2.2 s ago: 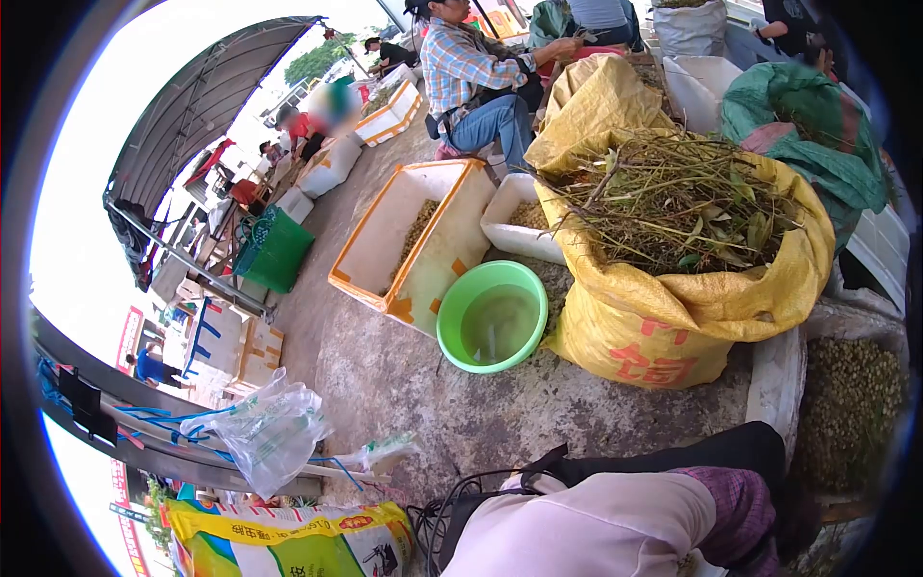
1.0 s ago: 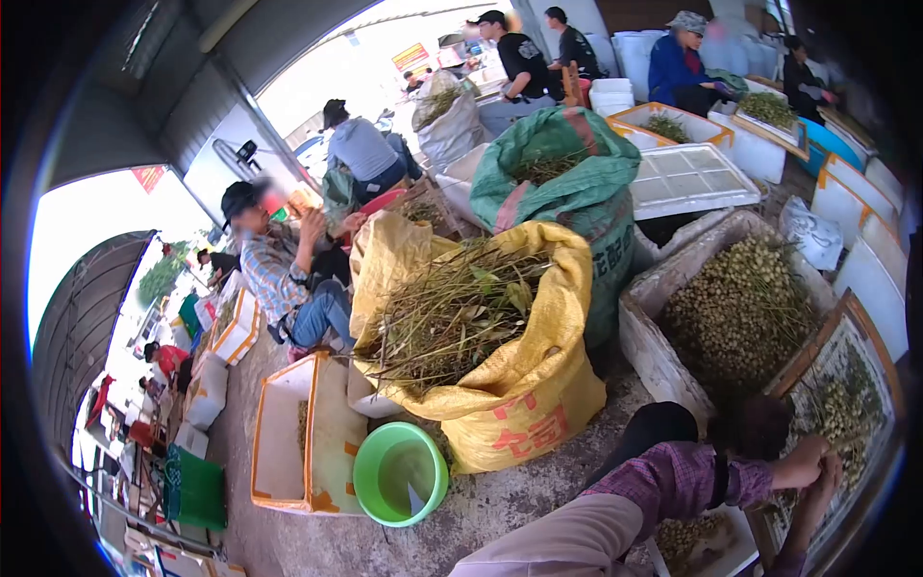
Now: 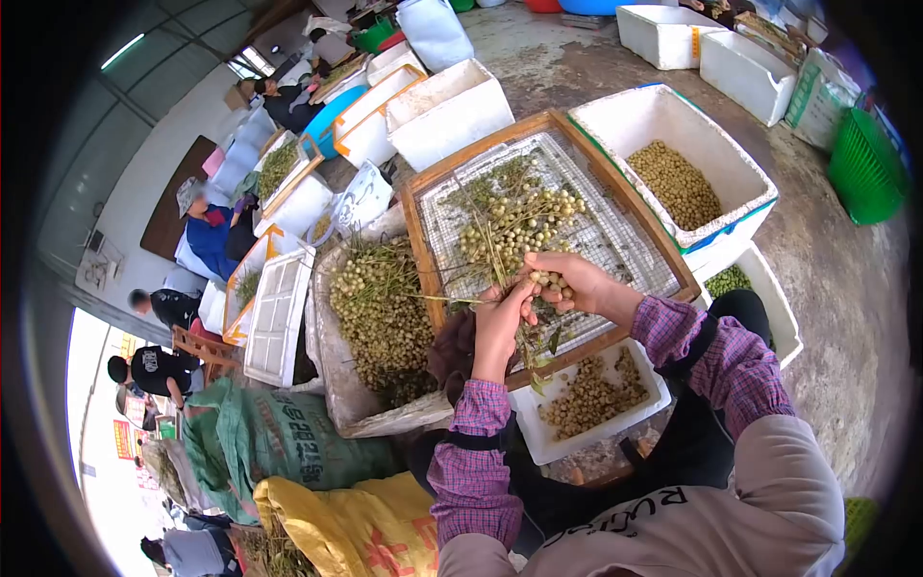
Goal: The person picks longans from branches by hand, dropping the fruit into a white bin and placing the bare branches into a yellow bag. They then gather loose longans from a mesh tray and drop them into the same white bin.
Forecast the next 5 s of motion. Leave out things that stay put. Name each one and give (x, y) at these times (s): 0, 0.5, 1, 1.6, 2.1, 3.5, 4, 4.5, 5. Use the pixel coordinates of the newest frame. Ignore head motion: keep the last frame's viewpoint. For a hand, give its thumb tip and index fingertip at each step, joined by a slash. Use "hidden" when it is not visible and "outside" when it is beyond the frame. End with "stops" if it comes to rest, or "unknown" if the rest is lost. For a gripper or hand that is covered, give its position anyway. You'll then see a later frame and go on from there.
leafy longan branches: (516, 303) (515, 291) (324, 344) hidden hidden hidden hidden hidden hidden
handful of longans: (549, 284) (557, 274) (563, 260) (570, 258) (556, 255) (554, 296) (622, 136) hidden hidden
maroon cloth: (456, 353) (456, 353) (456, 353) (456, 353) (456, 353) (456, 353) (467, 353) (477, 353) (468, 345)
left hand: (528, 279)/(531, 284) (510, 278)/(515, 279) (329, 324)/(331, 313) (235, 569)/(212, 560) (517, 264)/(546, 252) (531, 272)/(540, 268) (589, 101)/(609, 124) (473, 351)/(455, 342) (434, 333)/(436, 322)
right hand: (529, 261)/(531, 276) (542, 262)/(536, 260) (552, 232)/(547, 244) (571, 230)/(551, 237) (559, 220)/(531, 236) (562, 266)/(565, 262) (608, 240)/(617, 226) (590, 246)/(592, 232) (462, 306)/(447, 324)

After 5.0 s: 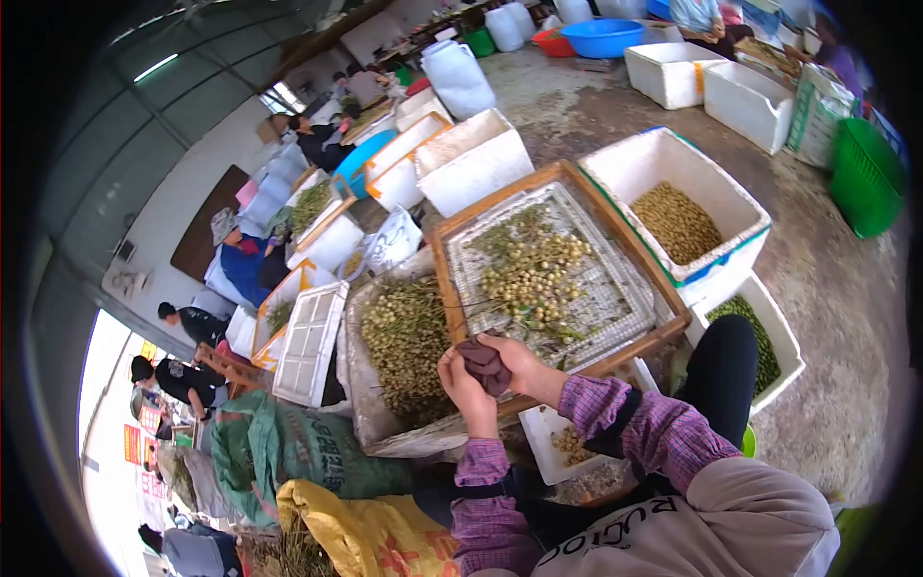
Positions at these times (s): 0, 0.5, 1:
maroon cloth: (485, 366) (462, 396) (456, 377)
left hand: (457, 353)/(458, 345) (431, 362)/(428, 357) (461, 355)/(447, 357)
right hand: (480, 332)/(467, 346) (429, 358)/(422, 373) (528, 310)/(531, 288)

